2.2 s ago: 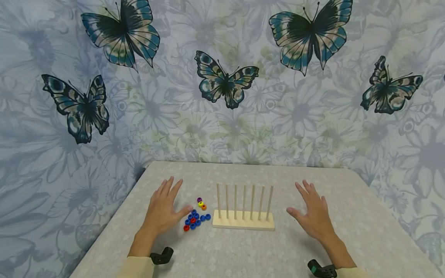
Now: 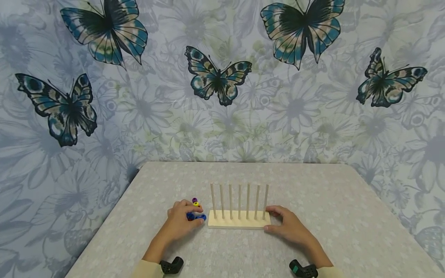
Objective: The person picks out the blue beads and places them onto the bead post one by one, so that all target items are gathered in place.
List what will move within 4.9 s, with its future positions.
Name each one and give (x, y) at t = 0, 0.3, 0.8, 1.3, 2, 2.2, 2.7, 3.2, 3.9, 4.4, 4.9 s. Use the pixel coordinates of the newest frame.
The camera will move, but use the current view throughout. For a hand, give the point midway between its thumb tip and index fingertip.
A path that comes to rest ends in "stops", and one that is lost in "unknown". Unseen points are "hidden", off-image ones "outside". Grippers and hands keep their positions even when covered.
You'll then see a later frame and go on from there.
blue bead: (204, 218) (204, 218) (203, 218) (205, 212) (202, 198) (201, 190) (202, 178) (206, 179) (210, 182) (211, 184) (212, 186)
left hand: (198, 216) (198, 218) (199, 218) (201, 212) (197, 198) (196, 190) (198, 179) (202, 180) (206, 183) (207, 184) (207, 187)

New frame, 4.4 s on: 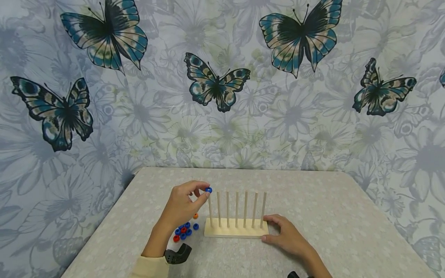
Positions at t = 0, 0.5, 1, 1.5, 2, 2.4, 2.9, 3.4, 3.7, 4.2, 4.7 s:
blue bead: (209, 190) (210, 192) (211, 225) stops
left hand: (204, 190) (205, 193) (203, 192) (196, 188) (192, 196) (187, 205) (189, 213) (191, 219) (192, 221) (193, 223) (193, 226)

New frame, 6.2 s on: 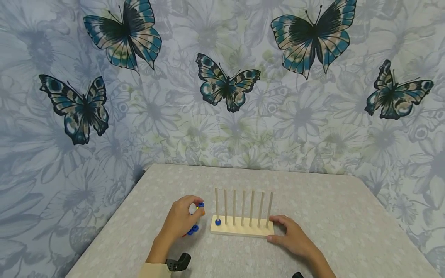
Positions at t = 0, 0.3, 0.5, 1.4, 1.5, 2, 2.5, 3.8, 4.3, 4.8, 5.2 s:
blue bead: (201, 205) (202, 201) (204, 194) (204, 181) (205, 181) (209, 182) (215, 185) (216, 189) (216, 192) (216, 197) (217, 218)
left hand: (198, 205) (199, 201) (201, 195) (200, 181) (202, 181) (206, 182) (211, 185) (213, 190) (213, 193) (213, 197) (213, 197)

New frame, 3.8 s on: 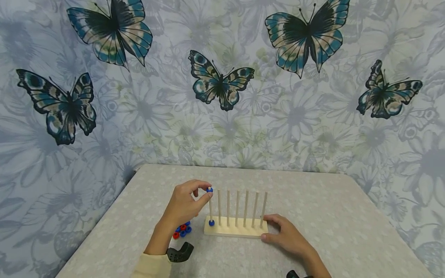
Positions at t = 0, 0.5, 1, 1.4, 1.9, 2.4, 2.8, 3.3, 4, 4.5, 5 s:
blue bead: (210, 190) (209, 193) (210, 197) (211, 220) stops
left hand: (207, 191) (207, 193) (207, 198) (206, 198) (195, 187) (177, 191) (174, 201) (177, 207) (183, 222) (184, 227) (185, 230)

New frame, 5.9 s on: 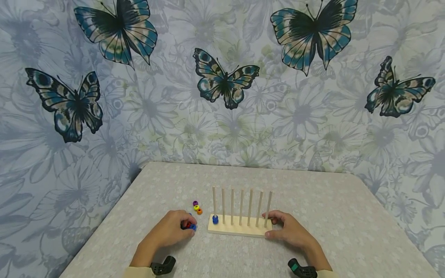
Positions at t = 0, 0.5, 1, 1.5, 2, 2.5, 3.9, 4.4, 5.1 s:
blue bead: (193, 227) (192, 221) (192, 214) (190, 207) (189, 197) (188, 184) (210, 182) (212, 184) (213, 187)
left hand: (189, 229) (188, 221) (188, 214) (187, 207) (186, 198) (185, 185) (208, 182) (210, 185) (210, 187)

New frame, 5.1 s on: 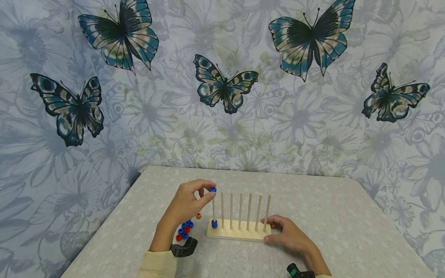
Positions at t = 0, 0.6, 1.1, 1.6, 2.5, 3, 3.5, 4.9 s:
blue bead: (213, 190) (214, 191) (214, 191) (215, 219) stops
left hand: (210, 191) (210, 192) (210, 192) (206, 188) (193, 182) (182, 193) (179, 199) (186, 220)

